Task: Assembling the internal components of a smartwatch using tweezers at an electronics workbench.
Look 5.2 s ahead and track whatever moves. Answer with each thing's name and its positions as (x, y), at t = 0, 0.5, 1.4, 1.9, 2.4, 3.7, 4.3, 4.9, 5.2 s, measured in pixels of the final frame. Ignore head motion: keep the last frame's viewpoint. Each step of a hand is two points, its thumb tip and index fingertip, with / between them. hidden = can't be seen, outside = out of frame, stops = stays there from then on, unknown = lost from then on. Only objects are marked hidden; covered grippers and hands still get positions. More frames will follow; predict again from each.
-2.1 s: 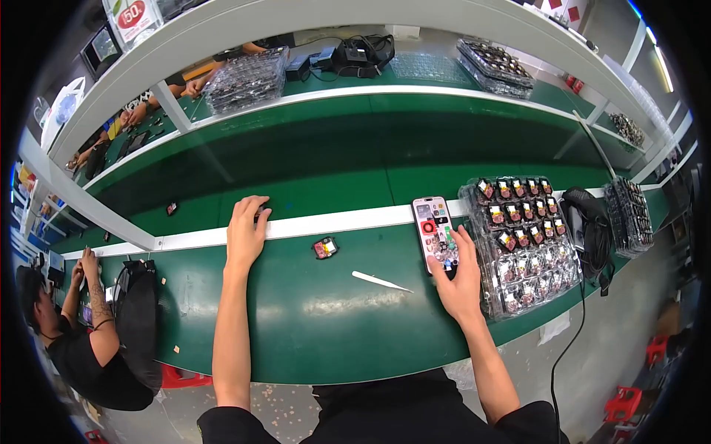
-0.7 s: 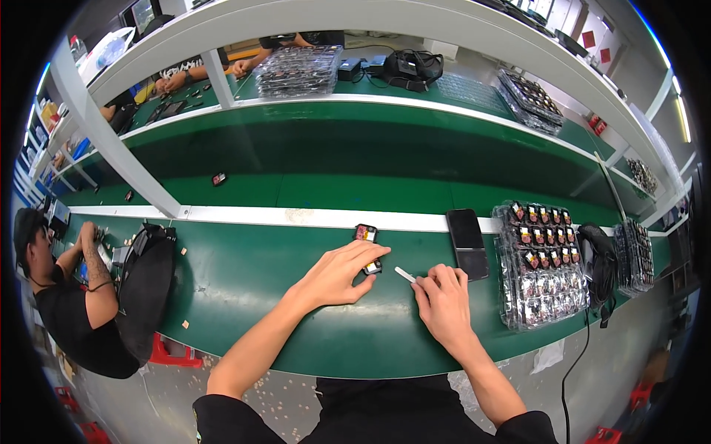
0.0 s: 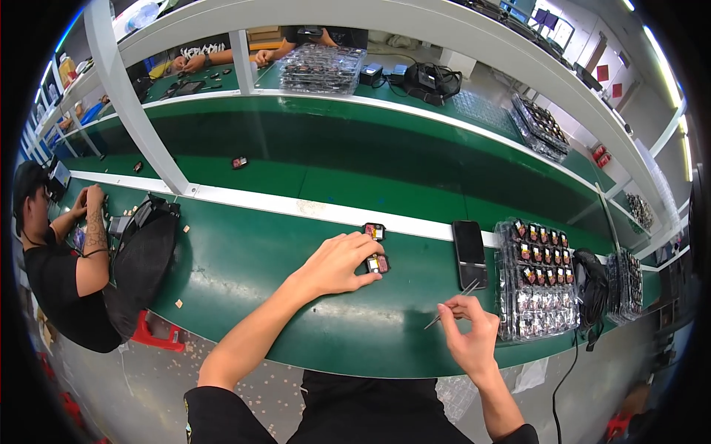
metal tweezers: (451, 305) (429, 266) (413, 282) (408, 281) (408, 282) (409, 289) (406, 272) (400, 281) (397, 285)
open smartwatch case with red board: (377, 264) (378, 271) (382, 283) (380, 282) (382, 281) (377, 287) (361, 286) (557, 303) (573, 297)
left hand: (376, 278)/(380, 251) (379, 284)/(378, 261) (374, 303)/(381, 269) (375, 303)/(380, 268) (377, 301)/(379, 270) (369, 306)/(376, 275) (353, 299)/(357, 275) (551, 313)/(562, 293) (563, 300)/(573, 287)
right hand: (443, 308)/(451, 299) (425, 270)/(423, 261) (407, 285)/(406, 277) (408, 288)/(404, 275) (404, 287)/(403, 273) (404, 291)/(402, 286) (400, 270)/(398, 262) (383, 273)/(381, 258) (396, 269)/(394, 256)

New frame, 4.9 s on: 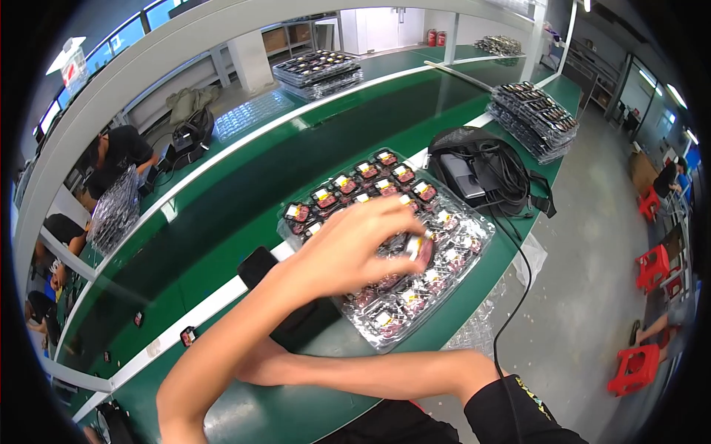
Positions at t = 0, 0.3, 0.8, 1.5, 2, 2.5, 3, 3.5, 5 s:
metal tweezers: (237, 360) (239, 365) (243, 373) (244, 354) (247, 359) (252, 362) (248, 363) (249, 365) (250, 369)
open smartwatch case with red board: (419, 250) (454, 208) stops
open smartwatch case with red board: (189, 336) (189, 336) (189, 336) (194, 354) (212, 371) (217, 376) (218, 374) (215, 377) (220, 381)
left hand: (419, 270)/(419, 229) (445, 223)/(449, 193) (204, 315)/(198, 295) (213, 363)/(193, 335) (235, 386)/(221, 355) (242, 398)/(224, 363) (241, 395)/(222, 366) (235, 401)/(222, 368) (236, 403)/(222, 371)
right hand: (224, 361)/(216, 348) (220, 355)/(212, 346) (240, 377)/(238, 374) (238, 363)/(234, 359) (245, 362)/(237, 360) (253, 364)/(244, 362) (251, 362)/(235, 357) (250, 365)/(238, 362) (253, 369)/(240, 368)

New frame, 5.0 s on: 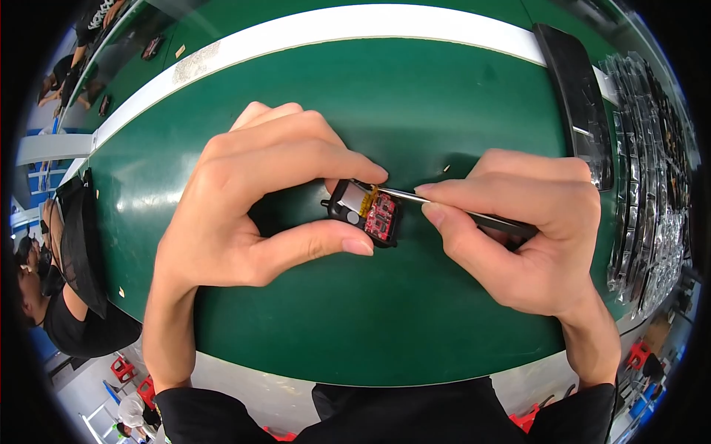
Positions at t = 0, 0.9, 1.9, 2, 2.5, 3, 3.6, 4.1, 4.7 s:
metal tweezers: (455, 211) (463, 169) (385, 157) (378, 157) (418, 164) (474, 139) (474, 140) (471, 182) (455, 202)
open smartwatch case with red board: (367, 212) (361, 210) (681, 227) stops
open smartwatch case with red board: hidden hidden hidden hidden outside (389, 26) (324, 166) (364, 195) (370, 202)
left hand: (355, 268)/(359, 174) (351, 247)/(361, 176) (669, 226)/(682, 210) (677, 175)/(688, 162) outside (389, 55)/(398, 6) (320, 228)/(339, 109) (339, 240)/(358, 166) (350, 248)/(361, 168)
right hand: (452, 212)/(432, 196) (451, 166)/(445, 155) (394, 151)/(381, 126) (382, 173)/(373, 166) (410, 171)/(400, 153) (468, 144)/(460, 135) (475, 152)/(459, 131) (471, 192)/(457, 170) (445, 202)/(431, 183)

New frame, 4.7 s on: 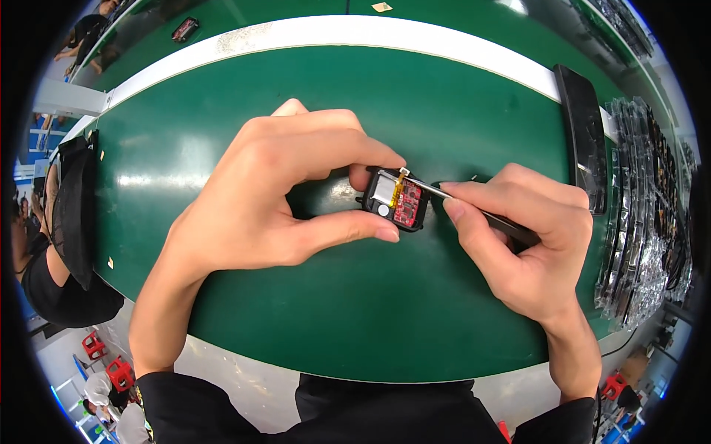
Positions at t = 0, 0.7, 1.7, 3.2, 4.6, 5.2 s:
metal tweezers: (472, 210) (466, 211) (461, 220) (447, 170) (427, 179) (459, 172)
open smartwatch case with red board: (397, 200) (383, 201) (377, 213) (334, 205) (644, 250) (644, 250)
open smartwatch case with red board: hidden hidden hidden hidden (453, 0) (352, 131)
left hand: (370, 242)/(394, 167) (357, 248)/(380, 169) (361, 264)/(376, 184) (345, 227)/(344, 171) (460, 21)/(468, 8) (348, 159)/(386, 106)
right hand: (462, 209)/(453, 190) (458, 211)/(448, 191) (451, 222)/(441, 206) (446, 171)/(437, 157) (427, 186)/(415, 172) (452, 170)/(447, 161)

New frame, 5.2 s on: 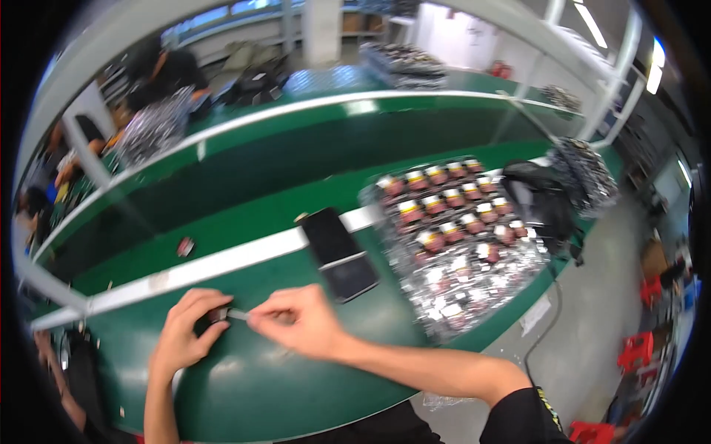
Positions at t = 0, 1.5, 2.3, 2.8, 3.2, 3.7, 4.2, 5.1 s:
metal tweezers: (261, 317) (282, 328) (278, 330) (276, 331) (277, 333) (278, 335) (279, 336) (271, 310)
open smartwatch case with red board: (219, 315) (245, 339) (243, 336) (242, 338) (239, 340) (238, 341) (240, 341) (354, 315)
left hand: (224, 328)/(227, 299) (250, 363)/(243, 325) (245, 361)/(236, 321) (243, 362)/(234, 323) (242, 367)/(236, 325) (241, 368)/(236, 326) (244, 365)/(240, 331) (341, 337)/(343, 290)
right hand: (255, 319)/(254, 315) (284, 330)/(274, 324) (280, 330)/(267, 324) (278, 331)/(264, 323) (280, 336)/(269, 329) (281, 336)/(269, 332) (280, 336)/(267, 332) (263, 317)/(270, 311)

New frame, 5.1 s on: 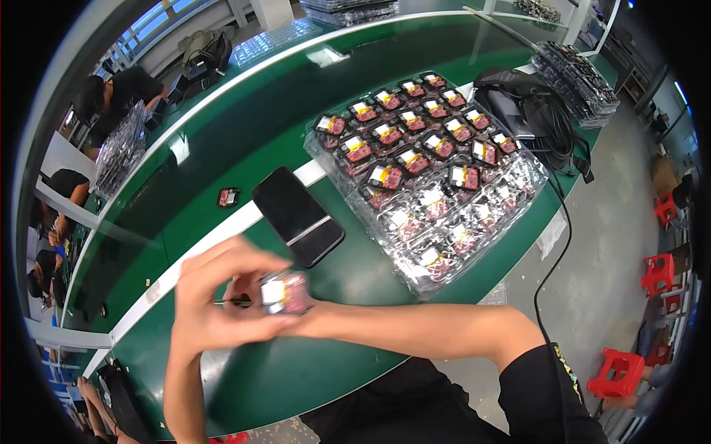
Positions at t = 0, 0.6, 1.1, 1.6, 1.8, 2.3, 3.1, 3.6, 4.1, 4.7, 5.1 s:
metal tweezers: (237, 301) (229, 316) (230, 322) (242, 306) (239, 303) (243, 308) (247, 317) stops
open smartwatch case with red board: (284, 294) (425, 200) (425, 200) (425, 200) hidden hidden hidden hidden hidden hidden hidden
open smartwatch case with red board: (228, 198) (226, 198) (226, 198) (212, 313) (210, 318) (227, 327) (230, 330) (228, 330) (226, 333) stops
left hand: (289, 317)/(274, 268) (273, 158)/(279, 138) (228, 214)/(228, 189) (214, 330)/(211, 294) (222, 343)/(200, 295) (235, 347)/(219, 314) (241, 356)/(220, 317) (239, 354)/(216, 320) (238, 358)/(217, 321) (237, 363)/(219, 322) (237, 365)/(220, 324)
right hand: (231, 310)/(236, 302) (228, 321)/(228, 318) (229, 329)/(225, 324) (236, 311)/(228, 304) (238, 309)/(231, 301) (246, 312)/(235, 305) (250, 317)/(239, 314) (251, 317)/(234, 312) (249, 318)/(235, 314) (249, 322)/(239, 317) (250, 322)/(240, 320)

